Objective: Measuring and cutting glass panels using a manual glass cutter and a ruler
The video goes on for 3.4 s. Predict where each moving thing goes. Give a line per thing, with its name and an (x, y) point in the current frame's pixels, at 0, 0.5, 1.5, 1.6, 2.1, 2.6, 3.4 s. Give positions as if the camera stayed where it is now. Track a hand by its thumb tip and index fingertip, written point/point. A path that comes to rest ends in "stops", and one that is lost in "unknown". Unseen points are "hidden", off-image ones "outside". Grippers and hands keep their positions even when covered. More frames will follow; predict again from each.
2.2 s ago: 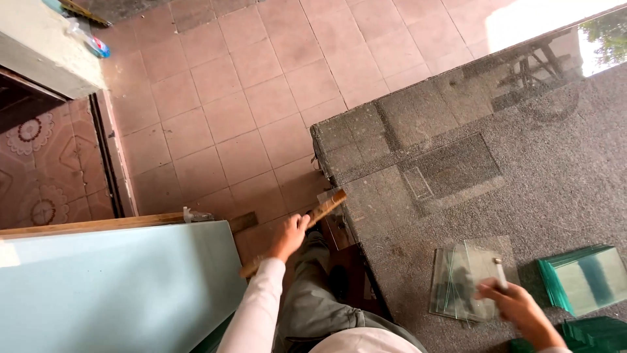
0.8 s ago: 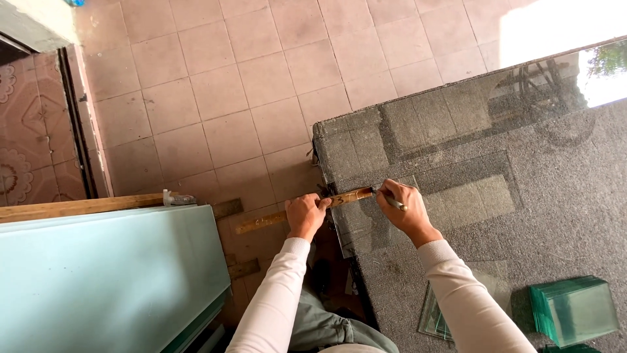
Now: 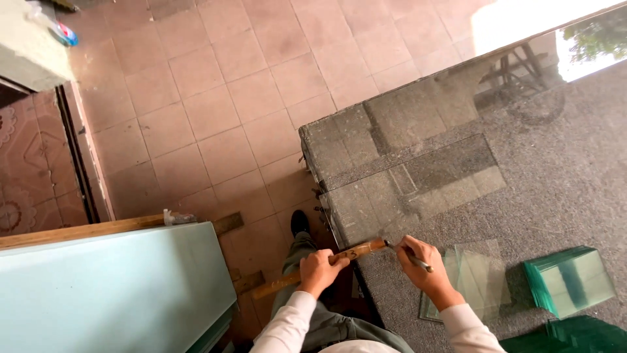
wooden ruler: (319, 269) (317, 225) (286, 222) (287, 217) (292, 209) (293, 208) (313, 269)
pen-shaped glass cutter: (409, 257) (435, 294) (518, 290) (527, 281) (396, 178) (372, 188) (407, 261)
shorter clear glass strip: (413, 192) (401, 204) (391, 199) stops
left hand: (349, 259)/(332, 268) (332, 229)/(331, 227) (305, 211)/(298, 220) (310, 204)/(303, 214) (315, 197)/(308, 205) (315, 195)/(308, 205) (346, 265)/(326, 268)
right hand: (399, 250)/(404, 256) (420, 293)/(405, 294) (515, 305)/(501, 300) (514, 283)/(503, 291) (390, 168)/(389, 168) (360, 187)/(364, 187) (398, 256)/(406, 264)

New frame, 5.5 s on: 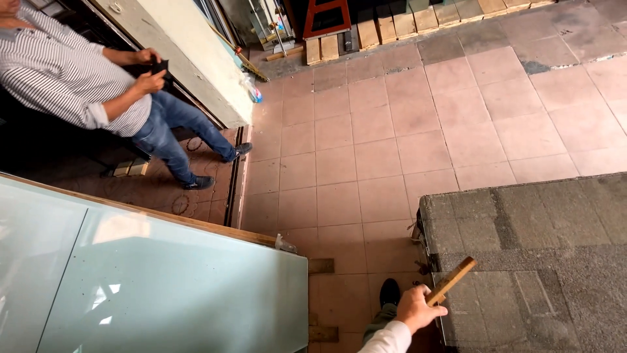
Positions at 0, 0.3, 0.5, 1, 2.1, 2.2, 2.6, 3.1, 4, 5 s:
wooden ruler: (427, 302) (398, 289) (395, 288) (408, 274) (413, 288) (414, 316) (418, 349) (413, 295) (388, 306) (393, 298)
pen-shaped glass cutter: hidden outside outside (521, 275) (511, 302) (524, 341) outside (512, 338) (480, 342) (507, 307)
shorter clear glass strip: (505, 309) (505, 307) (503, 304) (503, 304) (503, 304) (503, 304) (503, 304) (482, 314) (433, 319) (483, 312)
left hand: (446, 313)/(432, 302) (406, 281)/(399, 287) (410, 277)/(401, 285) (435, 271)/(423, 275) (449, 284)/(428, 292) (455, 313)/(433, 318) outside/(433, 350) (426, 299)/(424, 302) (405, 302)/(406, 305) (418, 287)/(409, 293)

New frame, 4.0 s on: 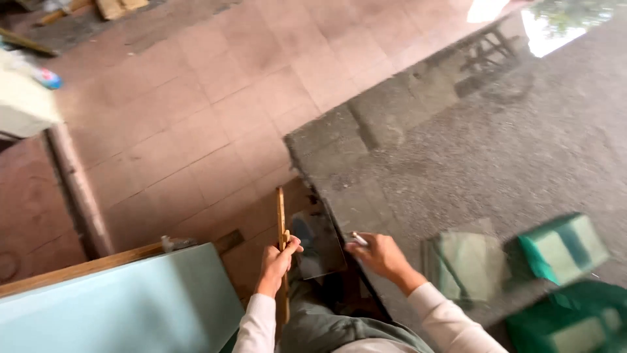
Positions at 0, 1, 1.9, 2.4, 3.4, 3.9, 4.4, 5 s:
wooden ruler: (283, 253) (286, 243) (288, 221) (289, 221) (319, 277) (314, 239) (268, 326) outside
pen-shaped glass cutter: (360, 240) (372, 203) (399, 193) (378, 193) (401, 255) (386, 228) (364, 289) outside
shorter clear glass strip: (321, 243) (357, 215) (346, 218) (346, 218) (346, 218) (340, 227) (311, 304) outside
left hand: (296, 242)/(298, 244) (302, 222)/(298, 231) (306, 206)/(301, 216) (307, 207)/(302, 217) (341, 263)/(334, 273) (328, 240)/(327, 243) (286, 318)/(286, 324) outside
right hand: (354, 249)/(349, 238) (363, 221)/(380, 201) (384, 181)/(381, 186) (357, 189)/(355, 185) (388, 248)/(392, 254) (378, 240)/(377, 237) (340, 329)/(355, 346) outside

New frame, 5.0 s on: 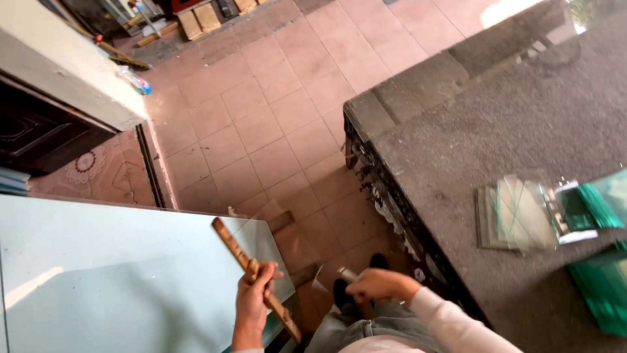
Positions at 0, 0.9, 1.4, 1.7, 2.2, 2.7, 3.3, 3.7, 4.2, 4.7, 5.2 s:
wooden ruler: (258, 279) (369, 220) (433, 167) (421, 147) stops
pen-shaped glass cutter: (355, 278) (527, 310) stops
shorter clear glass strip: (309, 265) (463, 225) (575, 198) hidden hidden hidden hidden hidden hidden hidden hidden
bunch of small cut glass panes: (515, 214) (515, 214) (515, 214) (512, 211) (507, 212) (507, 206) (503, 211) (503, 198) (499, 182) (516, 196) (515, 206)
left hand: (273, 265)/(275, 266) (430, 231)/(428, 235) (505, 165)/(494, 153) (492, 192)/(479, 185) (505, 207)/(483, 211) (518, 215)/(503, 214) (507, 204)/(503, 206) (505, 211)/(508, 205) (491, 142)/(497, 149) (531, 174)/(523, 167) (528, 176)/(521, 176)
right hand: (356, 287)/(358, 294) (506, 249)/(498, 245) (575, 210)/(576, 198) (562, 207)/(578, 206) (540, 215)/(575, 208) (520, 203)/(554, 207) (518, 199)/(530, 206) (525, 198)/(541, 185) (517, 197)/(537, 184) (518, 194)/(548, 179) (583, 241)/(549, 234)

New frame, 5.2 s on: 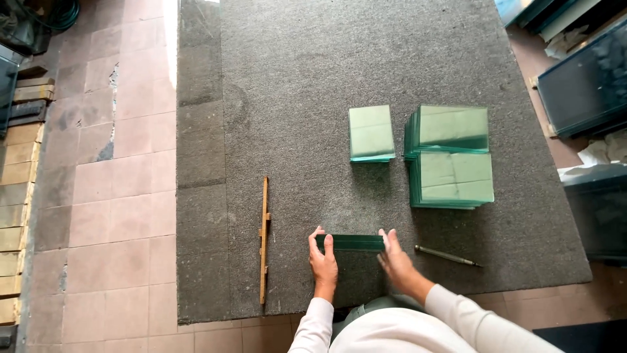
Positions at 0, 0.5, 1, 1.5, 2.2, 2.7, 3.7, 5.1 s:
wooden ruler: (264, 240) (264, 240) (264, 240) (264, 240) (264, 240) (264, 240) (289, 227) (380, 221)
bunch of small cut glass panes: (351, 242) (345, 248) (343, 251) (351, 235) (369, 127) (369, 132) (368, 126) (368, 126)
left hand: (328, 237)/(326, 234) (335, 242)/(323, 238) (334, 243)/(321, 236) (312, 231)/(307, 225) (332, 127)/(331, 127) (343, 121)/(344, 124) (286, 252)/(278, 238) unknown
right hand: (399, 230)/(384, 229) (348, 260)/(354, 213) (343, 260)/(341, 239) (343, 233)/(347, 220) (365, 111)/(371, 110) (373, 113)/(395, 103) unknown

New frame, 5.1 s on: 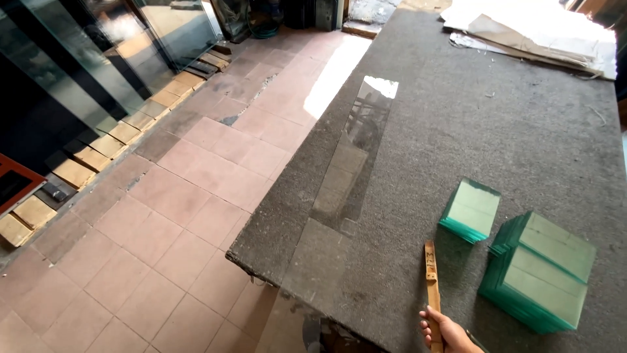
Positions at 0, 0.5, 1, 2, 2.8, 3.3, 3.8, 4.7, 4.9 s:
wooden ruler: (433, 299) (441, 302) (439, 283) (365, 304) outside outside outside outside (283, 335)
pen-shaped glass cutter: (476, 341) (476, 341) (476, 341) (485, 352) (291, 336) (257, 286) (244, 292) (411, 284) (398, 271)
long clear glass strip: hidden hidden (358, 205) (373, 178) stops
right hand: (426, 306)/(422, 315) (435, 309)/(432, 317) (450, 317)/(444, 307) outside/(492, 349) (280, 333)/(283, 347) (247, 285)/(252, 284) (235, 287)/(240, 295) (407, 281)/(403, 286) (396, 266)/(385, 270)

